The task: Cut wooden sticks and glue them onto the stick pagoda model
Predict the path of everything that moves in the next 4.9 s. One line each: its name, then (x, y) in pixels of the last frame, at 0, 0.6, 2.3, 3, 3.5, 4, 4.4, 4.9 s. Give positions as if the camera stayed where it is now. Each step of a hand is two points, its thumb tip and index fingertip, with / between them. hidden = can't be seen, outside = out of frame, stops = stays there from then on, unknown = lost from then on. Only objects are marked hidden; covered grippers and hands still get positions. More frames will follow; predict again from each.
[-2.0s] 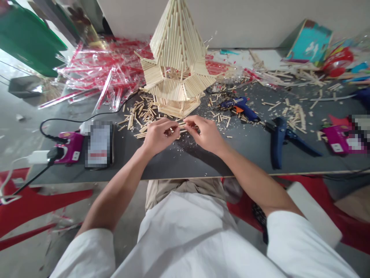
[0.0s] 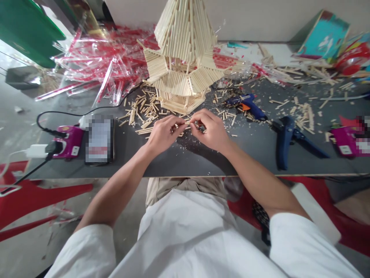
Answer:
blue cutting pliers: (288, 137) (288, 137) (294, 143) (203, 138) (196, 136) (196, 135) (202, 134) (254, 136)
long wooden stick: (193, 121) (193, 121) (197, 118) (196, 110) (198, 114) (198, 116) (248, 93) (248, 93)
short wooden stick piece: hidden hidden hidden hidden hidden hidden (179, 116) (178, 127)
left hand: (187, 127)/(184, 125) (185, 127)/(184, 126) (182, 120)/(182, 121) (180, 117)/(179, 119) (183, 119)/(182, 121) (183, 120)/(183, 121) (178, 117)/(178, 118) (182, 128)/(182, 129)
right hand: (192, 125)/(190, 125) (192, 126)/(190, 126) (293, 152)/(301, 149) (200, 137)/(204, 152) (191, 136)/(195, 149) (191, 136)/(194, 154) (199, 141)/(205, 156) (245, 143)/(253, 147)

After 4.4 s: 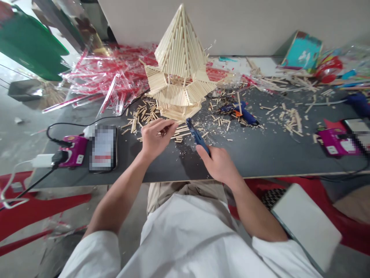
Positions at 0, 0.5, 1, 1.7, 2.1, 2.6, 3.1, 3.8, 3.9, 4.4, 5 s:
blue cutting pliers: (199, 140) (248, 140) (252, 146) (258, 136) (261, 145) (261, 145) (261, 145) (261, 145) (263, 148) (246, 151) (203, 144)
long wooden stick: (239, 103) (239, 103) (239, 103) (235, 101) (234, 100) (234, 98) (197, 116) (201, 124) stops
short wooden stick piece: (177, 124) (177, 134) (175, 131) (172, 125) (171, 123) (169, 122) (177, 125) (180, 121) (179, 118) (191, 125) (194, 127)
left hand: (177, 125)/(177, 126) (181, 135)/(181, 135) (177, 130)/(178, 132) (173, 128)/(173, 135) (173, 124)/(172, 132) (171, 122)/(172, 128) (178, 126)/(181, 127) (179, 122)/(180, 123) (178, 118)/(181, 121) (192, 127)/(192, 127) (194, 130)/(194, 131)
right hand: (197, 146)/(203, 160) (240, 146)/(248, 151) (244, 151)/(262, 141) (247, 132)/(253, 124) (239, 98)/(233, 97) (236, 97)/(235, 97) (203, 118)/(201, 118) (254, 154)/(274, 137) (254, 154)/(273, 136) (248, 159)/(242, 153) (208, 151)/(198, 148)

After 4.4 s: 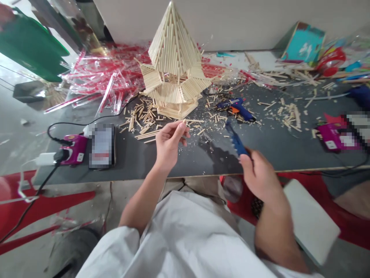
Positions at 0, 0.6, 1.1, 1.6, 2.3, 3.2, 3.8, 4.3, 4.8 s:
blue cutting pliers: (239, 147) (196, 140) (190, 140) (192, 139) stops
right hand: (242, 155)/(238, 149) (202, 147)/(193, 145) (196, 150)/(191, 142) (197, 150)/(191, 143) (195, 148)/(190, 143) (196, 144)/(194, 155) stops

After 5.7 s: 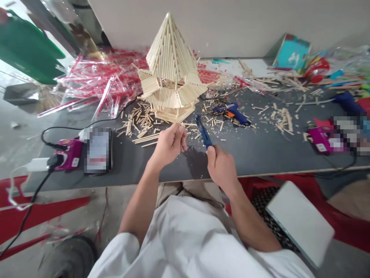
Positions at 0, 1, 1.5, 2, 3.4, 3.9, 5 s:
blue cutting pliers: (206, 139) (197, 149) stops
short wooden stick piece: (183, 127) (179, 95) (166, 80) (178, 96) (178, 85) (179, 81) (177, 76)
left hand: (184, 128)/(185, 138) (179, 101)/(172, 116) (164, 82)/(156, 100) (177, 98)/(172, 114) (176, 91)/(174, 105) (176, 85)/(176, 87) (177, 78)/(177, 84)

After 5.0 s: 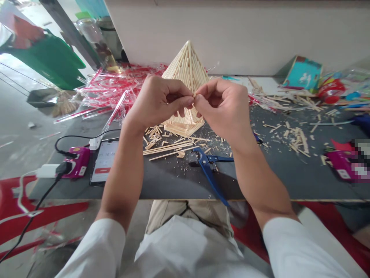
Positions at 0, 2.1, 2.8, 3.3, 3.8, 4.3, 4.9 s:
blue hot glue gun: (256, 138) (250, 114) (240, 101) (236, 101) (235, 101) (232, 100) (232, 100)
short wooden stick piece: (194, 97) (171, 105) (173, 105) (173, 106) stops
left hand: (194, 100)/(192, 104) (169, 106)/(168, 109) (172, 109)/(171, 106) (173, 110)/(171, 111) (174, 111)/(172, 111) stops
right hand: (191, 96)/(195, 99) (244, 123)/(254, 120) (226, 112)/(235, 107) (224, 114)/(231, 109) (223, 113)/(228, 109) stops

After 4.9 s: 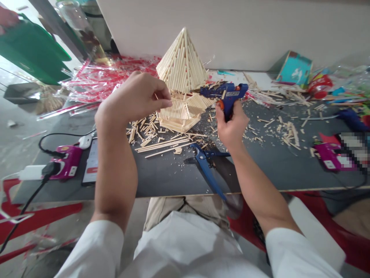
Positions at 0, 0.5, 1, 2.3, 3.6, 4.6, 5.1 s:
blue hot glue gun: (229, 94) (255, 87) hidden (247, 121) stops
short wooden stick piece: (171, 101) (169, 103) (179, 105) (195, 86) (191, 91) stops
left hand: (173, 106)/(168, 105) (169, 106)/(166, 105) (179, 109)/(175, 107) (196, 87)/(193, 89) (177, 87)/(174, 87) (178, 88)/(174, 88) (175, 88)/(177, 91)
right hand: (218, 108)/(222, 103) (237, 101)/(244, 99) unknown

